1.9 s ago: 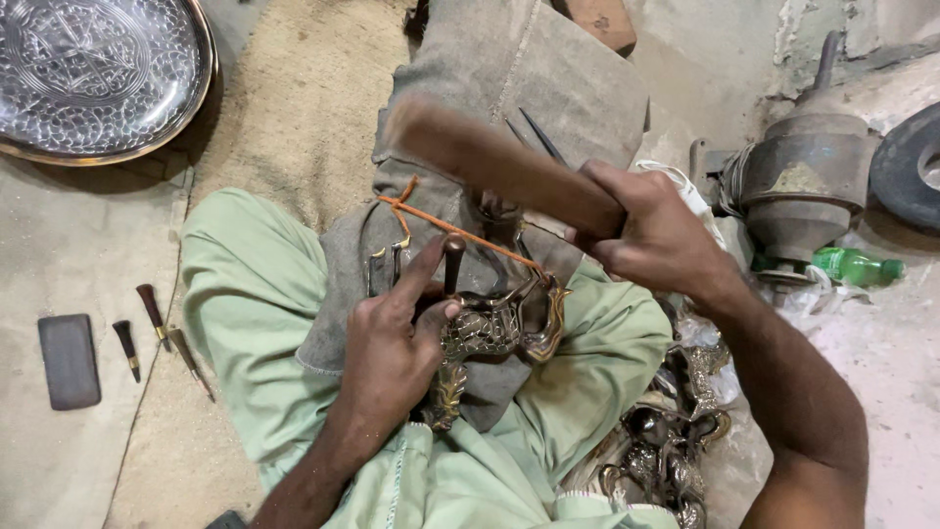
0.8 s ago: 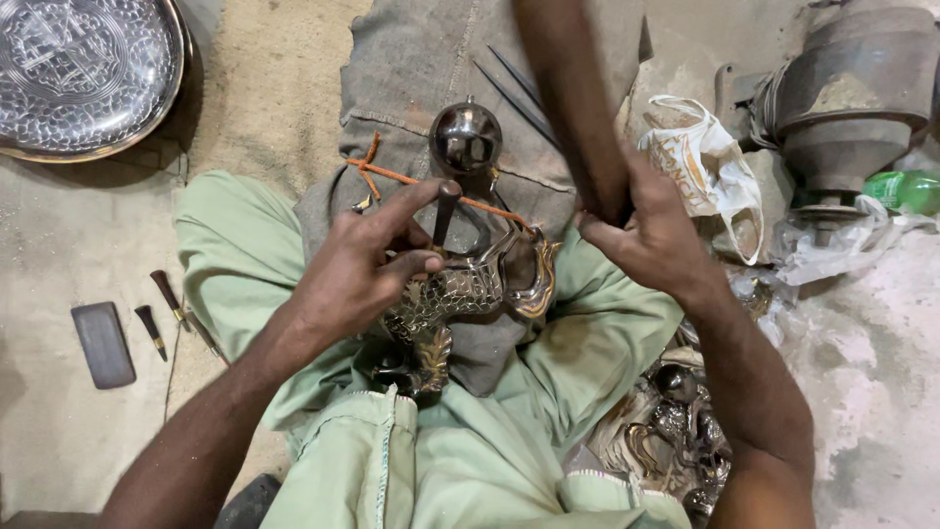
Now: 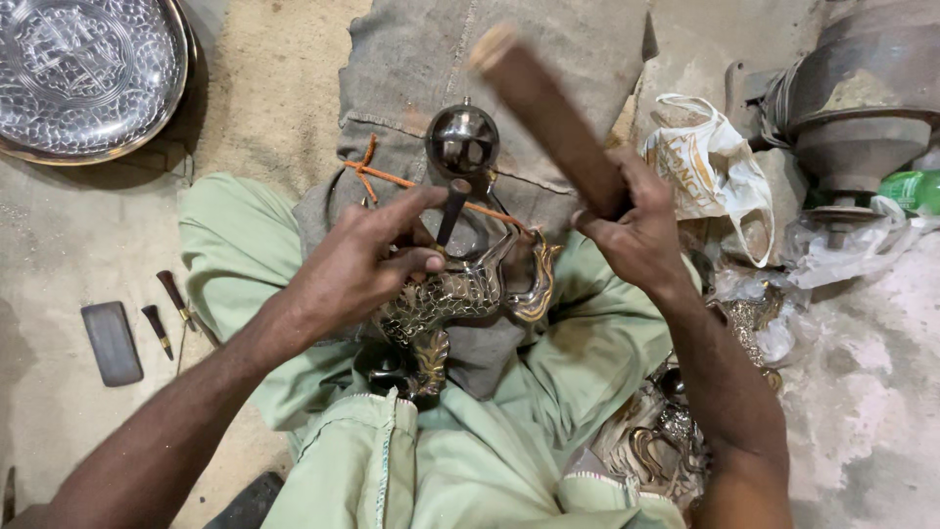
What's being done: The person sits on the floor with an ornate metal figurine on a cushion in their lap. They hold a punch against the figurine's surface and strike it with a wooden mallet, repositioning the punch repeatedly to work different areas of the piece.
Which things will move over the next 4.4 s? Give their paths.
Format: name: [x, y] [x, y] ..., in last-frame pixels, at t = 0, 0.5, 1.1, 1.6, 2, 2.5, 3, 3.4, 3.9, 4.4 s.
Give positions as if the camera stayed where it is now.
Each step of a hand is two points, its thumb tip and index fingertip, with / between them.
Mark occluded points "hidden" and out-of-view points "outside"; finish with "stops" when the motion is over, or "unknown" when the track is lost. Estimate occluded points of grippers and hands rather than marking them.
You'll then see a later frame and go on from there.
wooden mallet stick: [561, 132] [584, 111] [525, 169] [554, 144] [555, 209] [598, 311] [592, 327] [585, 336] [605, 328] [656, 350]
dark-handled metal punch: [449, 220] [450, 217] [450, 217] [454, 218] [451, 213] [532, 270] [530, 275] [530, 287] [537, 271] [536, 272]
left hand: [434, 254]/[446, 191] [435, 252]/[445, 190] [433, 254]/[445, 194] [436, 256]/[451, 194] [438, 249]/[452, 188] [495, 273]/[543, 258] [490, 284]/[541, 271] [491, 296]/[544, 283] [492, 284]/[548, 258] [496, 282]/[545, 258]
right hand: [579, 217]/[593, 172] [576, 209]/[591, 140] [590, 226]/[581, 173] [593, 228]/[600, 183] [604, 276]/[607, 230] [554, 360]/[583, 344] [564, 364]/[596, 347] [554, 374]/[587, 356] [566, 371]/[596, 355] [592, 370]/[619, 356]

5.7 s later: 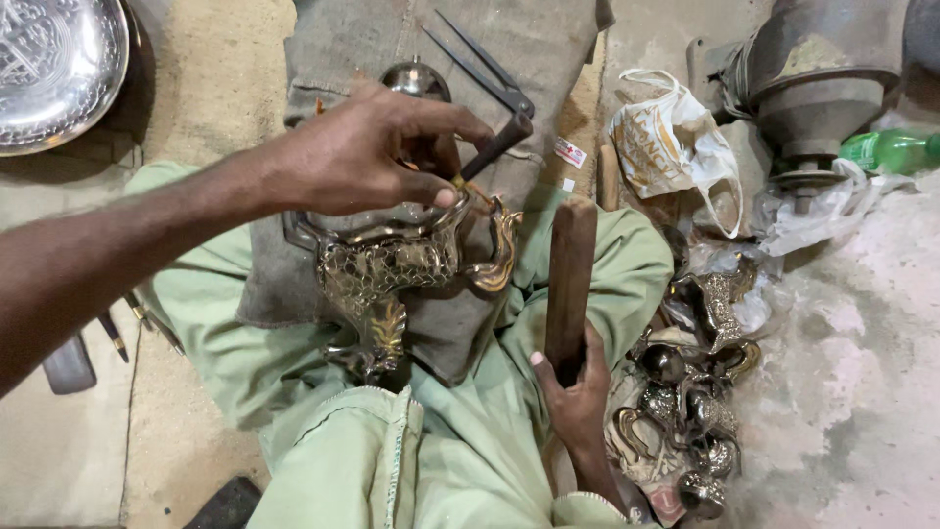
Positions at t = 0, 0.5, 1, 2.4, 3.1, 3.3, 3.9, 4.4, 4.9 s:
wooden mallet stick: [568, 297] [567, 302] [554, 318] [468, 298] [399, 298] [392, 295] [384, 312] [439, 274] [342, 264]
dark-handled metal punch: [488, 154] [487, 267] [484, 278] hidden hidden hidden hidden hidden [336, 292]
left hand: [454, 200]/[485, 138] [442, 280]/[496, 254] [442, 279]/[498, 269] [362, 281]/[350, 274] [364, 282]/[348, 267] [361, 278]/[344, 270] [361, 300]/[343, 274] [363, 283]/[339, 262] [362, 282]/[337, 267]
right hand: [535, 354]/[571, 316] [516, 366]/[548, 346] [503, 376]/[535, 356] [505, 278]/[452, 234] [479, 270]/[458, 225] [467, 265]/[454, 221] [448, 283]/[427, 232] [467, 231]/[491, 210] [458, 252]/[433, 202]

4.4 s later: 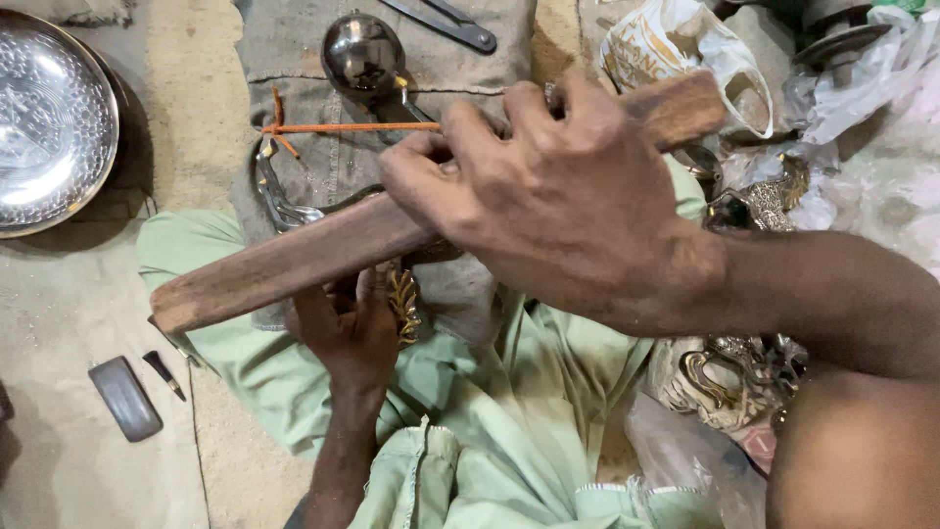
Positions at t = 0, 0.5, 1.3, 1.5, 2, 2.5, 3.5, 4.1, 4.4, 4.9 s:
wooden mallet stick: [411, 217] [295, 220] [389, 196] [394, 203] [336, 240] [336, 236] [375, 160] [460, 108] [449, 117] [386, 32]
dark-handled metal punch: hidden [340, 282] hidden hidden hidden hidden [328, 257] [355, 219] [351, 225] [344, 212]
left hand: [369, 270]/[338, 253] [364, 267]/[334, 256] [365, 264]/[318, 251] [363, 272]/[316, 261] [360, 266]/[337, 255] [364, 266]/[328, 256] [372, 248]/[362, 218] [374, 233]/[349, 179] [348, 235]/[343, 188] [357, 237]/[330, 171]
right hand: [427, 163]/[447, 133] [420, 185]/[371, 129] [388, 156]/[395, 105] [400, 156]/[428, 111] [391, 202]/[381, 154] [400, 181]/[396, 139] [500, 148]/[439, 70] [552, 75]/[507, 33] [551, 66]/[524, 29] [502, 63]/outside

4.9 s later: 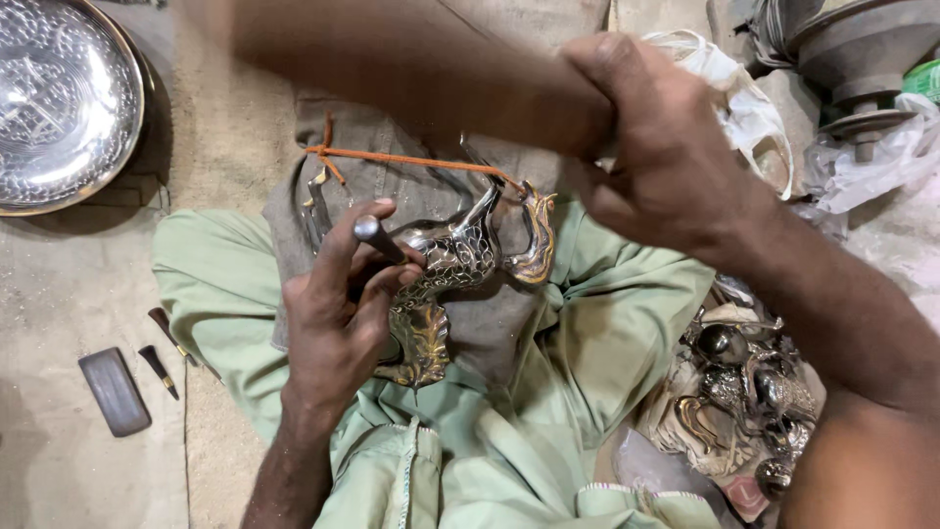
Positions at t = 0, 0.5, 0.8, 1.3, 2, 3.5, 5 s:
wooden mallet stick: [463, 85] [489, 163] [434, 176] [481, 176] [554, 205] [548, 149] [613, 115]
dark-handled metal punch: [386, 245] [390, 252] [395, 254] [386, 251] [318, 247] [425, 221] [426, 211]
left hand: [395, 270]/[379, 206] [400, 268]/[379, 203] [390, 269]/[405, 243] [394, 273]/[383, 229] [369, 262]/[348, 206] [411, 252]/[433, 200] [409, 250]/[432, 183]
right hand: [571, 128]/[558, 61] [564, 138]/[546, 101] [563, 179]/[535, 117] [582, 158]/[546, 115] [649, 203]/[609, 144] [609, 205]/[595, 132] [613, 214]/[639, 151]

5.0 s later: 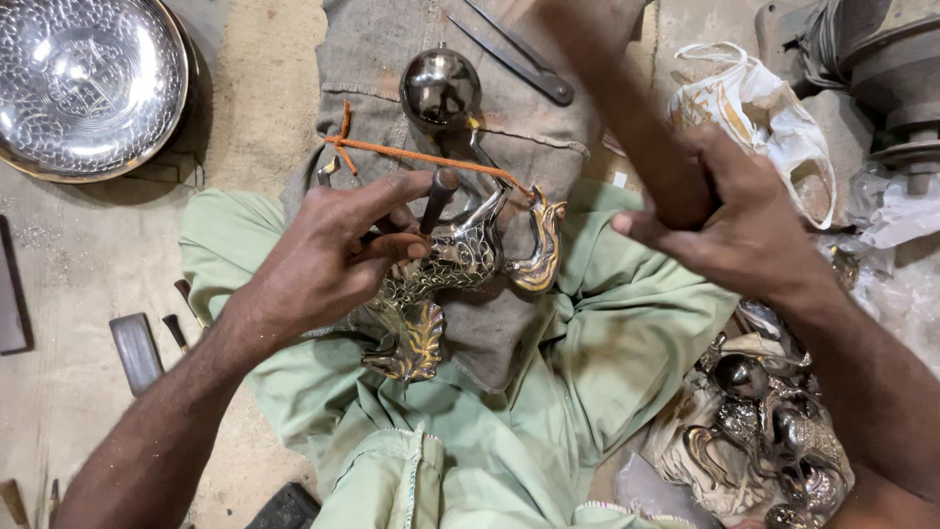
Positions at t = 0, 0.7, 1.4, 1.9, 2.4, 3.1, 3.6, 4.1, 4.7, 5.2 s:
wooden mallet stick: [639, 125] [582, 183] [602, 150] [587, 165] [713, 101] [622, 188] [726, 160] [686, 189] [665, 219] [654, 262]
dark-handled metal punch: [435, 207] [439, 215] [448, 190] [451, 194] [469, 205] [472, 202] [474, 200] [464, 203] [481, 205] [484, 226]
left hand: [415, 245]/[442, 180] [421, 247]/[453, 182] [428, 229]/[458, 158] [429, 239]/[456, 169] [448, 238]/[494, 170] [443, 235]/[501, 167] [440, 238]/[496, 167] [450, 239]/[506, 166] [434, 243]/[505, 181] [435, 248]/[510, 208]
right hand: [630, 228]/[664, 165] [624, 254]/[623, 205] [636, 207]/[655, 142] [655, 209]/[648, 161] [625, 225]/[654, 192] [629, 244]/[662, 202] [642, 238]/[678, 211] [629, 263]/[662, 229] [620, 289]/[665, 258] [627, 311]/[677, 266]

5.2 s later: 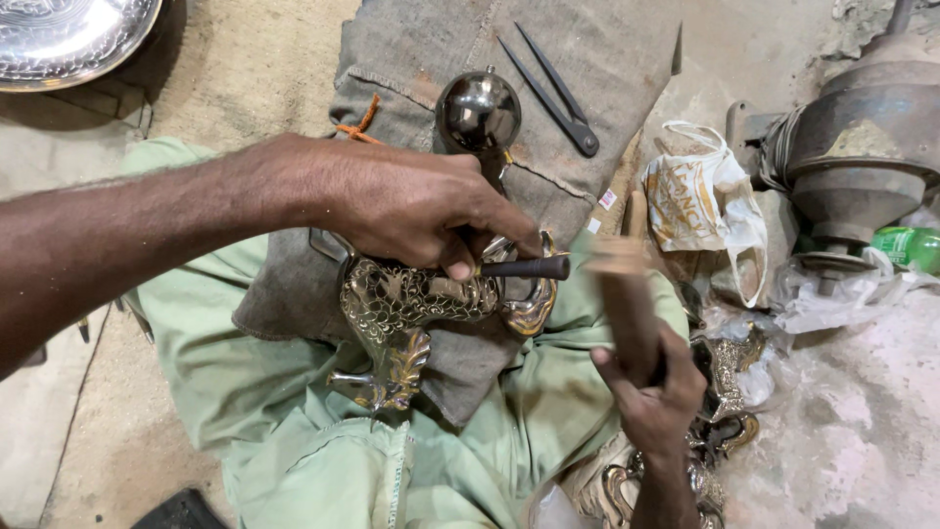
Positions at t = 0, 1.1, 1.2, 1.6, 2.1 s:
wooden mallet stick: [629, 316] [625, 321] [724, 333] [709, 324] [649, 319]
right hand: [597, 354]/[647, 324] [596, 365]/[644, 330] [623, 365]/[658, 334] [610, 366]/[622, 350] [596, 373]/[640, 338]

